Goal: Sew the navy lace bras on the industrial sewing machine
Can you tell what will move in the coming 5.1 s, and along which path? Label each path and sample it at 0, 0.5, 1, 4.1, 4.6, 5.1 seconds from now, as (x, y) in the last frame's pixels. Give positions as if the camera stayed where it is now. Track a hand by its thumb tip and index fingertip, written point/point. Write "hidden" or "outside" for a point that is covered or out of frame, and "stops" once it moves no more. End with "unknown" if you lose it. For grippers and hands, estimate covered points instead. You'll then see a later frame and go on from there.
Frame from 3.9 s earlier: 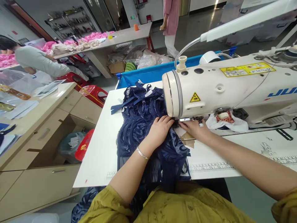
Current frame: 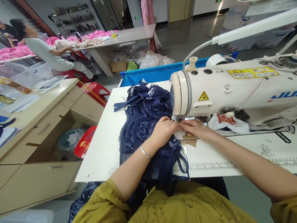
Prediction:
navy lace bra: (162, 142) (163, 143) (165, 143) (161, 131) (161, 131) hidden
navy lace bra: hidden hidden hidden hidden (129, 190) (162, 134)
left hand: (182, 127)/(178, 127) (178, 126)/(175, 124) (174, 127)/(179, 123) unknown
right hand: (177, 125)/(180, 129) (180, 119)/(181, 121) (184, 125)/(183, 125) (180, 156)/(174, 153) outside/(150, 151) (192, 156)/(176, 139)

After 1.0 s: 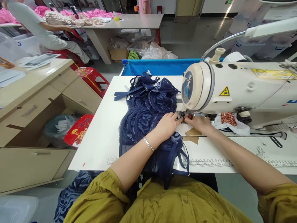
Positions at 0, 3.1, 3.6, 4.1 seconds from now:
navy lace bra: (166, 138) (170, 124) (170, 124) hidden
navy lace bra: hidden hidden (144, 180) (172, 126)
right hand: (187, 122)/(185, 121) (188, 150)/(180, 147) outside/(159, 142) (200, 151)/(182, 134)

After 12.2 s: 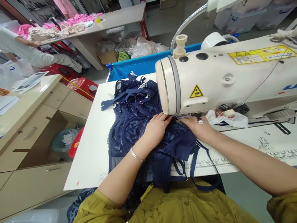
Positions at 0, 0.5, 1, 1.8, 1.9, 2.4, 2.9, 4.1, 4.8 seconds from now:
navy lace bra: (173, 135) (173, 135) (172, 134) (172, 134) (172, 134) (173, 134) (173, 133) (171, 130) (166, 133)
left hand: (166, 123)/(172, 118) (167, 123)/(172, 118) (166, 122)/(172, 118) (166, 122)/(172, 118) (166, 122)/(172, 118) (166, 123)/(172, 118) (166, 123)/(170, 120) (165, 115)/(165, 114) (159, 118)/(161, 116)
right hand: (185, 119)/(177, 116) (185, 120)/(177, 118) (184, 120)/(176, 116) (184, 120)/(177, 117) (184, 120)/(177, 118) (184, 120)/(177, 117) (184, 122)/(178, 118) (179, 117)/(177, 116) (174, 124)/(173, 123)

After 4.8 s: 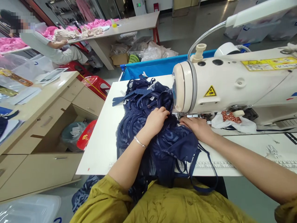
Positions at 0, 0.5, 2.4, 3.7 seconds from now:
navy lace bra: (173, 131) (174, 134) (163, 136) (165, 138)
left hand: (167, 117)/(169, 115) (169, 129)/(172, 122) (181, 125)/(183, 122) (181, 125)/(182, 128)
right hand: (181, 124)/(180, 123) (183, 124)/(179, 122) (192, 124)/(193, 122) (183, 125)/(183, 126)

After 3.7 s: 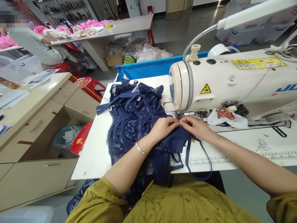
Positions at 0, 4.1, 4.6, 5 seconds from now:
navy lace bra: (163, 138) (163, 127) stops
navy lace bra: hidden outside (102, 202) (126, 150)
left hand: (178, 124)/(180, 126) outside unknown

